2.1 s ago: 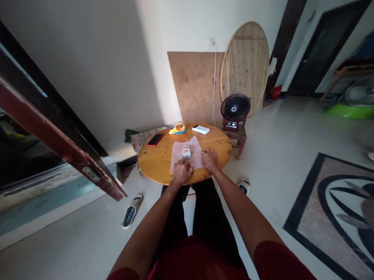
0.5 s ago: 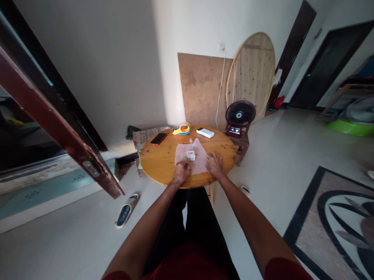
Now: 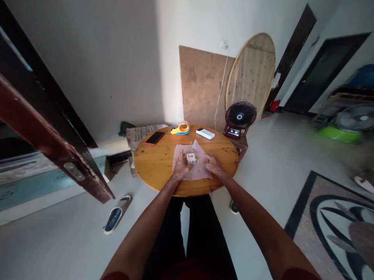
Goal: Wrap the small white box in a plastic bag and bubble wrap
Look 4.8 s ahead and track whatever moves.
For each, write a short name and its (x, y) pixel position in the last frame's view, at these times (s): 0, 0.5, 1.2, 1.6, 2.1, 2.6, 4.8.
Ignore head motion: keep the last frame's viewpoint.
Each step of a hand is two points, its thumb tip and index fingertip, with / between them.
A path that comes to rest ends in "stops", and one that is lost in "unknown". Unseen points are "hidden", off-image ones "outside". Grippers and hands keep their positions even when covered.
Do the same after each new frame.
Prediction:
small white box: (191, 159) (197, 153) (218, 153) (218, 153) (218, 153) (218, 153) (181, 157)
left hand: (193, 164)/(183, 149) (198, 170)/(186, 153) (198, 172)/(190, 157) (197, 171)/(190, 157) (189, 156)/(186, 150) (191, 157)/(188, 150) (192, 161)/(188, 153)
right hand: (207, 163)/(204, 156) (199, 155)/(200, 150) (200, 159)/(194, 156) (197, 153)/(196, 150) (197, 151)/(196, 149) (198, 150)/(197, 148) (181, 156)/(173, 152)

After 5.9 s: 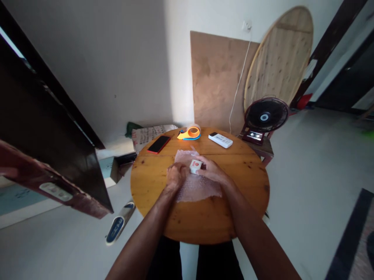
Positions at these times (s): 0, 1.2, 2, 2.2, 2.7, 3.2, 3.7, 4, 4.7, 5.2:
small white box: (196, 166) (193, 173) (195, 174) (196, 173) (200, 170) (198, 175) stops
pink bubble wrap sheet: (196, 177) (193, 178) (196, 178) (197, 179) (198, 167) (195, 167) (196, 169) (195, 170) (194, 170) (191, 170)
left hand: (183, 169)/(187, 167) (182, 168)/(185, 165) (193, 204)/(192, 204) (193, 198)/(191, 200) (189, 169)/(188, 169) (198, 169)/(192, 169) unknown
right hand: (198, 172)/(195, 158) (195, 173)/(192, 164) (201, 162)/(197, 165) unknown

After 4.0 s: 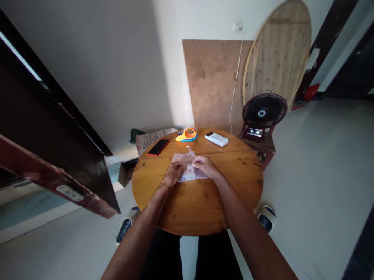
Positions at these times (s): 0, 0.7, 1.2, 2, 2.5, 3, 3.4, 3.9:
left hand: (185, 167)/(185, 170) (187, 167)/(185, 169) (177, 172)/(175, 175) (179, 173)/(176, 164) (186, 170)/(179, 159) (185, 178)/(190, 172) (186, 172)/(189, 169) (186, 174)/(189, 169)
right hand: (193, 164)/(194, 165) (188, 169)/(188, 168) stops

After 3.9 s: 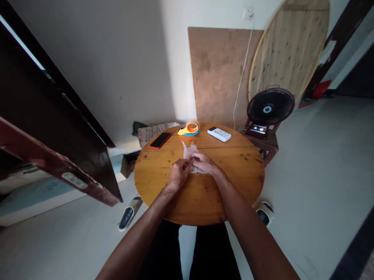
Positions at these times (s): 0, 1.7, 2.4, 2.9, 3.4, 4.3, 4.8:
left hand: (187, 167)/(191, 162) (190, 169)/(191, 172) (189, 169)/(191, 173) (188, 169)/(193, 171) (188, 170)/(195, 167) (189, 168)/(191, 166) (186, 165)/(188, 162)
right hand: (192, 163)/(189, 162) (202, 158)/(203, 160) (202, 159)/(200, 155) (197, 157)/(196, 154) (192, 155)/(193, 148) (192, 162)/(189, 146) (191, 165)/(186, 148)

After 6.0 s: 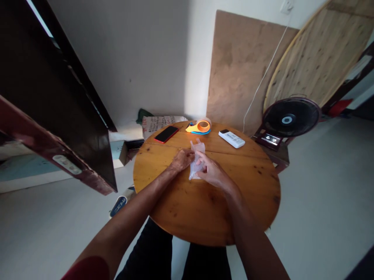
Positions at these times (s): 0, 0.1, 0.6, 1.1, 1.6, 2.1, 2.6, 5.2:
small white box: (197, 166) (197, 166) (196, 163) (195, 164) (195, 167) (200, 170) (198, 166) (198, 174)
pink bubble wrap sheet: (197, 161) (197, 161) (196, 160) (197, 161) (196, 161) (199, 160) (198, 160) (198, 173)
left hand: (193, 157)/(197, 156) (193, 155)/(196, 153) (192, 140)/(194, 149) (198, 147)/(195, 150) (195, 152)/(196, 152) (198, 168)/(201, 170) (199, 170)/(201, 172) unknown
right hand: (199, 174)/(195, 152) (199, 174)/(195, 152) (200, 173)/(194, 152) (199, 174)/(195, 153) (199, 173)/(195, 153) (202, 174)/(195, 155) (204, 156)/(206, 156) (200, 170)/(197, 170)

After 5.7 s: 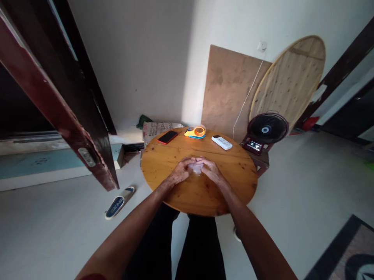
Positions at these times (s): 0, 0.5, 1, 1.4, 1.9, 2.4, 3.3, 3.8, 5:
left hand: (192, 170)/(197, 164) (190, 172)/(197, 163) (195, 167)/(194, 167) (198, 160)/(197, 161) (198, 161)/(197, 160) (198, 159)/(197, 161) (194, 156)/(195, 161) (194, 158)/(194, 160) (195, 159)/(192, 155)
right hand: (199, 167)/(195, 165) (200, 175)/(196, 164) (199, 167)/(196, 167) (198, 167)/(197, 161) (198, 166)/(197, 161) (199, 164)/(196, 160) (197, 167)/(196, 160) (198, 168)/(202, 155) (198, 169)/(199, 160)

